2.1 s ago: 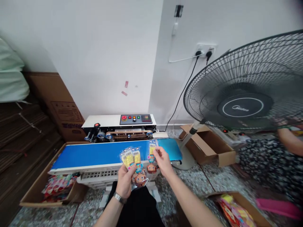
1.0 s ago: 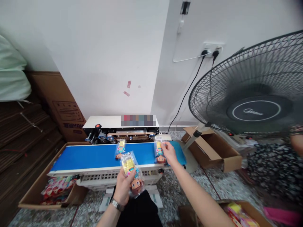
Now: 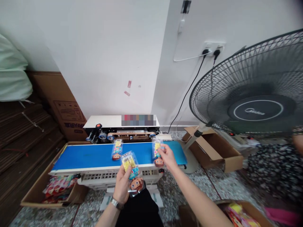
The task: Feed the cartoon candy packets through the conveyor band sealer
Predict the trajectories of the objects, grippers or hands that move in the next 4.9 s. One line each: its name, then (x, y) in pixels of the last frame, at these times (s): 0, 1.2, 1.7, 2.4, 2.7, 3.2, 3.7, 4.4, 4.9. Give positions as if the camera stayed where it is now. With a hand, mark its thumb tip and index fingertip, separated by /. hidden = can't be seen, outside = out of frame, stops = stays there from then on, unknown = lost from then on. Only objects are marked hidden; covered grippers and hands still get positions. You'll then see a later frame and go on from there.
bunch of cartoon candy packets: (133, 172) (133, 171) (137, 170) (136, 170) (130, 173) (133, 172) (133, 162) (134, 150) hidden
cartoon candy packet: (158, 153) (105, 151) (105, 151) hidden hidden hidden hidden hidden hidden
cartoon candy packet: hidden hidden hidden hidden (162, 150) (147, 148) (117, 150) (117, 150) hidden
left hand: (132, 166)/(132, 161) (133, 165)/(132, 162) (140, 168)/(134, 160) (139, 168)/(133, 160) (132, 168)/(131, 166) (131, 165)/(133, 164) (132, 170)/(133, 168) (135, 188)/(135, 182) (139, 190)/(141, 188)
right hand: (158, 148)/(159, 145) (162, 145)/(162, 146) (143, 166)/(139, 155) (142, 167)/(141, 161) (162, 145)/(162, 146) (148, 149)/(148, 143) unknown

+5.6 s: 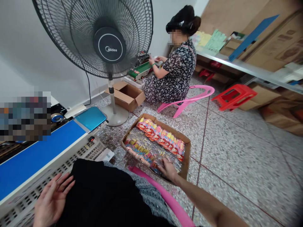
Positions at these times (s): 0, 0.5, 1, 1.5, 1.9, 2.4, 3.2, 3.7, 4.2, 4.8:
bunch of cartoon candy packets: hidden (161, 164) (106, 159) (41, 170) (35, 165) (27, 171) (32, 166) (29, 171) (36, 165) (37, 166)
cartoon candy packet: hidden hidden hidden hidden hidden (73, 122) outside outside outside hidden
cartoon candy packet: hidden hidden hidden hidden hidden hidden (37, 148) (69, 126) outside outside
left hand: (57, 178)/(61, 174) (60, 176)/(63, 172) (104, 158)/(108, 145) (37, 168)/(40, 159) (26, 167)/(27, 160) (24, 171)/(25, 165) (29, 165)/(27, 160) (27, 169)/(27, 165) (30, 165)/(26, 160) (36, 163)/(31, 159)
right hand: (160, 166)/(160, 161) (158, 159)/(157, 152) (106, 153)/(99, 146) (47, 166)/(47, 154) (44, 155)/(47, 148) (73, 117)/(76, 114) (42, 136)/(46, 139) (68, 116)/(68, 118) (32, 147)/(40, 149) (42, 133)/(46, 137)

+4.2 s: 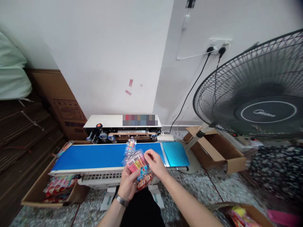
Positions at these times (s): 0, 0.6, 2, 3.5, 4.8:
bunch of cartoon candy packets: (140, 170) (139, 170) (133, 173) (134, 172) (135, 178)
cartoon candy packet: hidden (149, 155) (118, 147) hidden hidden
cartoon candy packet: hidden hidden (165, 148) (84, 149) hidden
cartoon candy packet: hidden hidden hidden (153, 145) (74, 151)
left hand: (140, 168)/(137, 160) (141, 168)/(138, 160) (135, 170)/(132, 164) (138, 170)/(134, 164) (139, 173)/(137, 165)
right hand: (145, 154)/(145, 157) (155, 150)/(153, 152) (168, 142)/(167, 143) (157, 141)/(156, 139) (140, 163)/(135, 156)

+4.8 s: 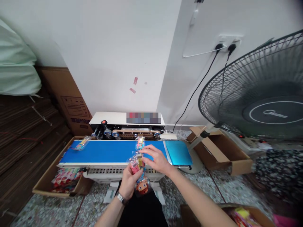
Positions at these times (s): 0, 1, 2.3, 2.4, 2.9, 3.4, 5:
cartoon candy packet: hidden (168, 148) (99, 146) (99, 146) hidden hidden hidden
cartoon candy packet: hidden hidden (168, 145) (165, 144) (138, 145) (138, 145) hidden
left hand: (143, 169)/(141, 161) (141, 168)/(140, 166) (140, 166)/(139, 162) (141, 166)/(140, 162) (142, 166)/(142, 162) (138, 159)/(141, 158) (144, 186)/(142, 181)
right hand: (144, 159)/(139, 152) (170, 141)/(169, 143) (171, 142)/(169, 141) (168, 141)/(166, 140) (143, 162)/(139, 157) (142, 167)/(143, 159) outside

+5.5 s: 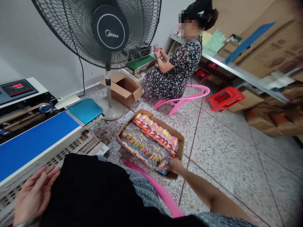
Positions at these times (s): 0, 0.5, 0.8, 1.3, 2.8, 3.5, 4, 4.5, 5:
bunch of cartoon candy packets: (163, 166) (163, 166) (164, 166) hidden (5, 168) (1, 174) outside stops
cartoon candy packet: hidden hidden hidden hidden hidden (65, 113) outside stops
left hand: (49, 170)/(46, 168) (50, 170)/(46, 169) (50, 170)/(46, 169) (50, 169)/(47, 168) (10, 165)/(6, 158) (10, 167)/(8, 164) (13, 167)/(6, 163) (14, 166)/(10, 161) (14, 167)/(12, 162)

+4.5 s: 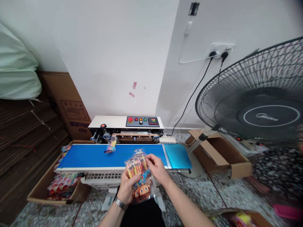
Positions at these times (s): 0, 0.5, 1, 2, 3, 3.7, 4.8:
cartoon candy packet: hidden (155, 155) (158, 148) (101, 150) hidden hidden hidden
cartoon candy packet: hidden hidden hidden (162, 149) (105, 150) hidden hidden
cartoon candy packet: hidden hidden hidden hidden (155, 158) (150, 150) (83, 150)
right hand: (145, 158)/(143, 160) (160, 148)/(159, 148) (161, 143)/(160, 141) (166, 142)/(164, 143) (157, 150)/(158, 151) (152, 148)/(151, 146) (145, 159)/(144, 160)

